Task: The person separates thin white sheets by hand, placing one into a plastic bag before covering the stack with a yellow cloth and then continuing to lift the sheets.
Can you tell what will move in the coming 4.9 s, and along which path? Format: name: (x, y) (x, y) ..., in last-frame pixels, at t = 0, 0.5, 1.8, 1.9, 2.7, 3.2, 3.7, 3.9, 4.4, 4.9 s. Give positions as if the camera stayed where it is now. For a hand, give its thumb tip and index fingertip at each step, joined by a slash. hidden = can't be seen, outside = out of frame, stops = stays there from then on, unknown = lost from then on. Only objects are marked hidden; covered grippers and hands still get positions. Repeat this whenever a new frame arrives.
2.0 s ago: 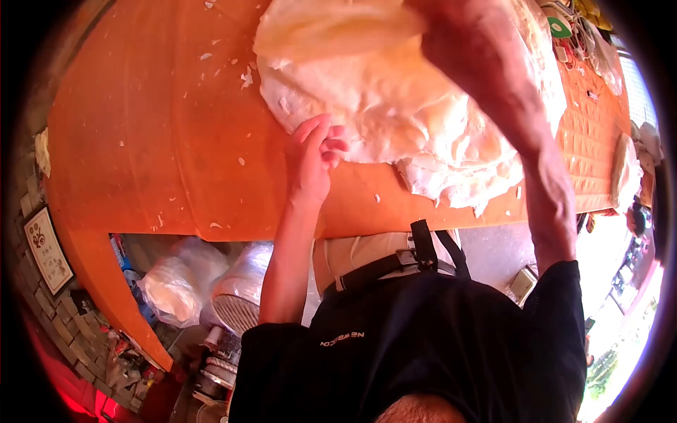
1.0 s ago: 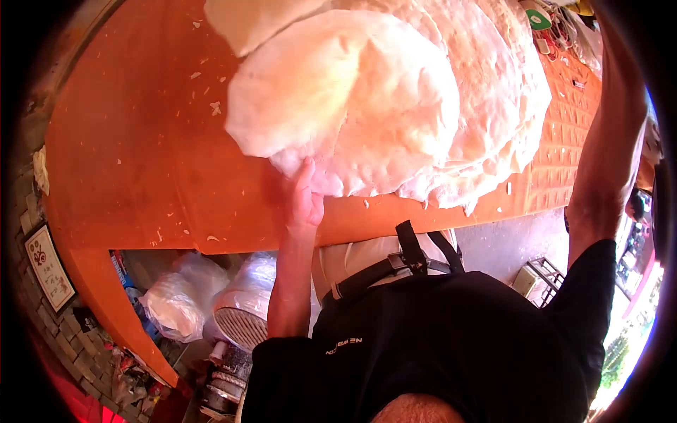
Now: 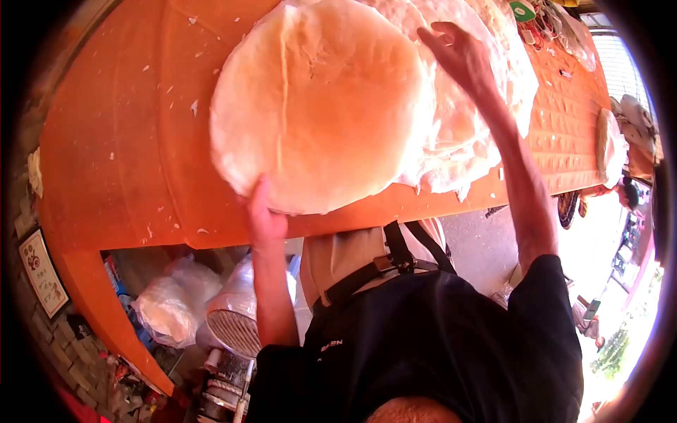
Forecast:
bunch of round white sheets: (317, 108) (291, 125) (245, 146) (243, 146) (208, 149) stops
bunch of round white sheets: hidden hidden hidden hidden (340, 65) (396, 49) (430, 55) (432, 52) (423, 74) (433, 39)
left hand: (265, 179)/(248, 159) (234, 189)/(221, 171) (189, 194)/(177, 179) (192, 197)/(181, 180) (158, 196)/(147, 189) (356, 154)/(362, 150) (403, 109)/(405, 104) (380, 128)/(379, 122) (396, 139)/(395, 135) (393, 136)/(393, 128)
right hand: (421, 34)/(436, 28) (331, 38)/(341, 36) (296, 88)/(296, 84) (277, 67)/(276, 75) (427, 47)/(432, 52) (496, 46)/(487, 40) (448, 119)/(449, 83) (460, 99)/(451, 80) (451, 135)/(447, 108) (519, 90)/(501, 61)

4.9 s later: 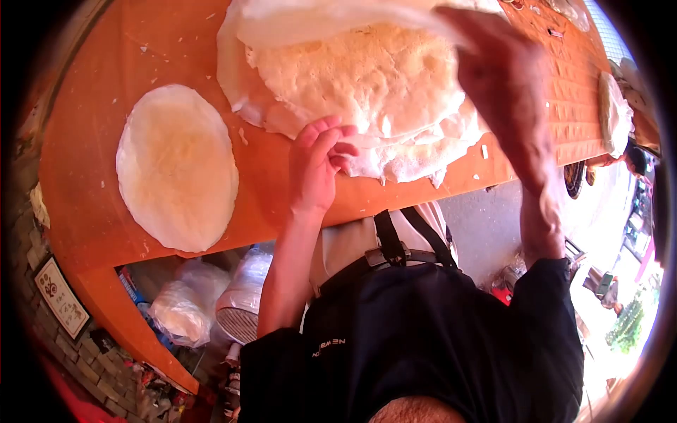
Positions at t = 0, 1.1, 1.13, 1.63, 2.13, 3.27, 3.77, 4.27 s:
bunch of round white sheets: (349, 15) (361, 51) (361, 47) (366, 34) (333, 59) hidden hidden outside
left hand: (333, 132)/(337, 121) (328, 121)/(342, 112) (327, 120)/(341, 109) (298, 148)/(297, 139) (284, 142)/(284, 136) (334, 104)/(343, 93) (427, 39)/(431, 38) (438, 31)/(435, 26)
right hand: (473, 53)/(439, 20) (381, 107)/(371, 88) (385, 98)/(372, 81) (422, 60)/(408, 56) (377, 95)/(368, 88) outside unknown

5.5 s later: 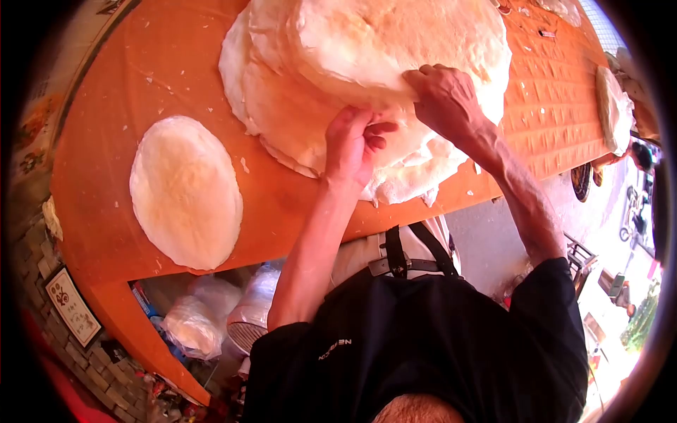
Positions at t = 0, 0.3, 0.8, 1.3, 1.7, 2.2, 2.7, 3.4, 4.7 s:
bunch of round white sheets: (397, 42) (391, 47) (441, 15) (389, 41) (382, 43) (375, 44) (369, 77) (342, 90) (194, 195)
left hand: (365, 105)/(369, 108) (363, 98)/(371, 101) (345, 128)/(347, 118) (347, 112)/(349, 110) (341, 107)/(352, 99) (326, 138)/(334, 126) (329, 146)/(332, 132) (283, 148)/(275, 142) (151, 252)/(151, 243)
right hand: (424, 88)/(419, 85) (396, 99)/(402, 79) (479, 32)/(460, 15) (412, 87)/(407, 82) (402, 95)/(396, 80) (410, 92)/(403, 89) (399, 137)/(403, 102) (404, 20)/(398, 20) (196, 161)/(205, 126)

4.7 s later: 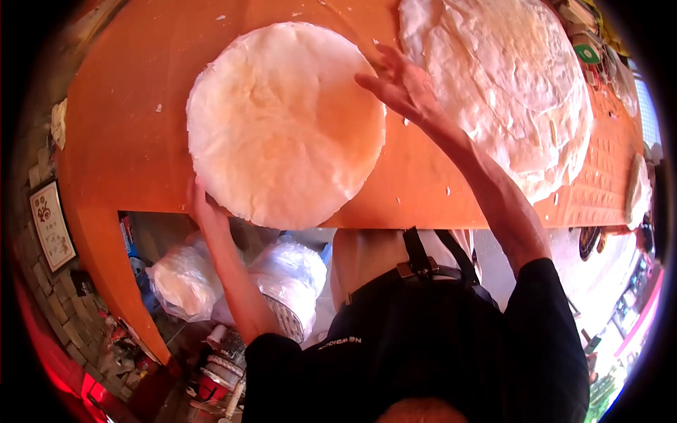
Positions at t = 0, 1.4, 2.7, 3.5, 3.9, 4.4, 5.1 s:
bunch of round white sheets: hidden (544, 46) (548, 104) (544, 102) (579, 96) (528, 98) (528, 79)
left hand: (201, 176)/(200, 165) (481, 172)/(476, 161) (503, 110)/(518, 108) (494, 114)/(510, 116) (465, 140)/(459, 135) (476, 141)/(478, 142) (495, 114)/(509, 114)
right hand: (357, 81)/(374, 53) (602, 85)/(592, 80) (573, 140)/(589, 124) (527, 161)/(536, 141) (606, 150)/(601, 127) (531, 155)/(531, 150) (555, 123)/(554, 122)

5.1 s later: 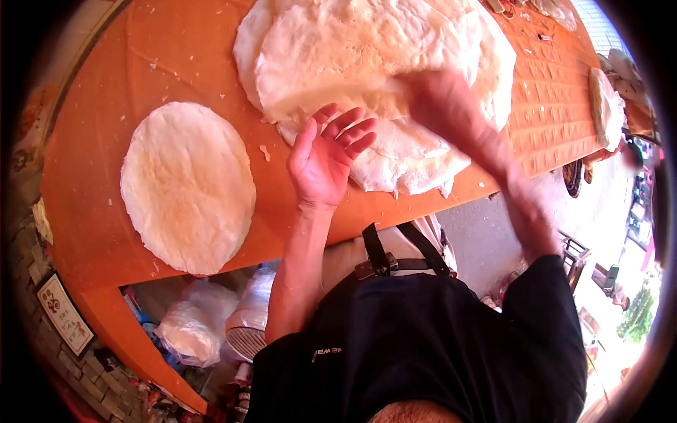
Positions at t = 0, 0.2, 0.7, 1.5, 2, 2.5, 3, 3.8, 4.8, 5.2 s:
bunch of round white sheets: (354, 55) (272, 4) (329, 13) (375, 27) (380, 22) outside (396, 5) (394, 11) (388, 44) (379, 50)
left hand: (314, 122)/(340, 110) (334, 128)/(345, 121) (355, 85)/(359, 84) (349, 73)/(345, 71) (337, 49)/(343, 51) (352, 100)/(352, 95) (362, 55)/(360, 52) (367, 46)/(361, 44) (345, 111)/(347, 109) (355, 104)/(360, 103)
right hand: (415, 84)/(411, 84) (476, 5)/outside outside (402, 45)/(392, 40) (388, 61)/(386, 40) (435, 10)/(422, 3) (435, 26)/(421, 14) (427, 43)/(412, 24) (420, 85)/(415, 81) (392, 109)/(390, 86)

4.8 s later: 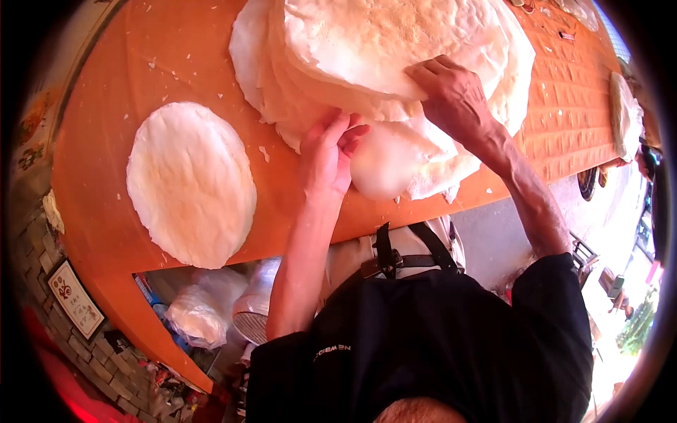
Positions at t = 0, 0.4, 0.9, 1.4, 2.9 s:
bunch of round white sheets: (391, 40) (381, 48) hidden hidden (467, 53)
left hand: (345, 114)/(347, 111) (355, 107)/(360, 106) (366, 138)/(369, 129) (423, 126)/(422, 132) (413, 108)/(413, 108)
right hand: (427, 87)/(422, 82) (395, 113)/(393, 88) (475, 27)/(470, 28) outside (536, 44)/(539, 41)

